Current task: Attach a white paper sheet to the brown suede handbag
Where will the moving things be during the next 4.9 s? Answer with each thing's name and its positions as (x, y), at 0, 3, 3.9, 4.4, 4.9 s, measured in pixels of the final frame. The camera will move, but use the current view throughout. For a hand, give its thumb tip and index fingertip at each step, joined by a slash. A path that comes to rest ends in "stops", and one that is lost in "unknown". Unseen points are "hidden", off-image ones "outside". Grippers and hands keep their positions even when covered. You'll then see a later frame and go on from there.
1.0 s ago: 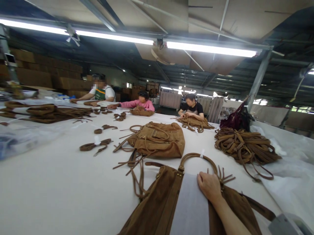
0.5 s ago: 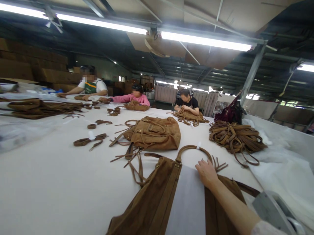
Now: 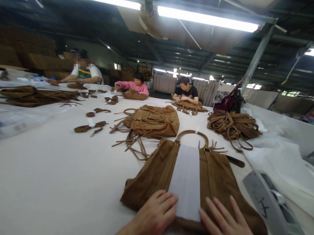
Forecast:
brown suede handbag: (189, 183) (187, 167) (187, 163) (184, 162) (187, 162)
white paper sheet: (186, 181) (187, 169) (188, 161) (189, 162) (190, 162)
left hand: (174, 215)/(180, 210) (173, 186)/(177, 182) (187, 182)/(191, 177) (191, 178)/(193, 173) (194, 169)/(194, 161)
right hand: (217, 211)/(201, 200) (202, 187)/(201, 173) (202, 177)/(200, 177) (286, 189)/(285, 205) outside

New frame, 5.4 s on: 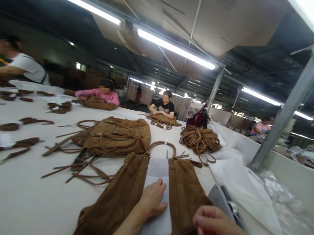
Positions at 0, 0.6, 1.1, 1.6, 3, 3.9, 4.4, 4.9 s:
brown suede handbag: (155, 196) (153, 190) (152, 190) (153, 193) (154, 193) (156, 188) (157, 191) (154, 200)
white paper sheet: (158, 194) (157, 188) (157, 189) (158, 191) (158, 191) (161, 188) (162, 192) (157, 200)
piece of clear tape: (194, 226) (165, 179) (167, 171) (164, 180) (166, 176) hidden hidden hidden
left hand: (165, 205)/(165, 194) (167, 209)/(167, 191) (168, 209)/(168, 191) (163, 207)/(164, 185) (165, 202)/(167, 195) (155, 196)/(159, 187) (159, 194)/(159, 199) (155, 214)/(155, 204)
right hand: (194, 216)/(195, 224) (165, 176)/(166, 179) (169, 165)/(169, 169) (164, 177)/(166, 181) (166, 180)/(169, 168) (240, 205)/(244, 214) outside (191, 229)/(188, 228)

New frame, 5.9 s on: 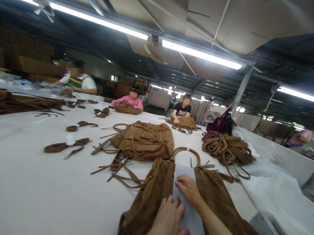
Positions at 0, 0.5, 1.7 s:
brown suede handbag: (184, 199) (181, 199) (188, 205)
white paper sheet: (187, 201) (184, 200) (192, 206)
left hand: (188, 234)/(184, 212) outside/(184, 213) (196, 222)/(194, 210)
right hand: (177, 182)/(178, 186) (181, 177)/(182, 179) outside/(254, 228)

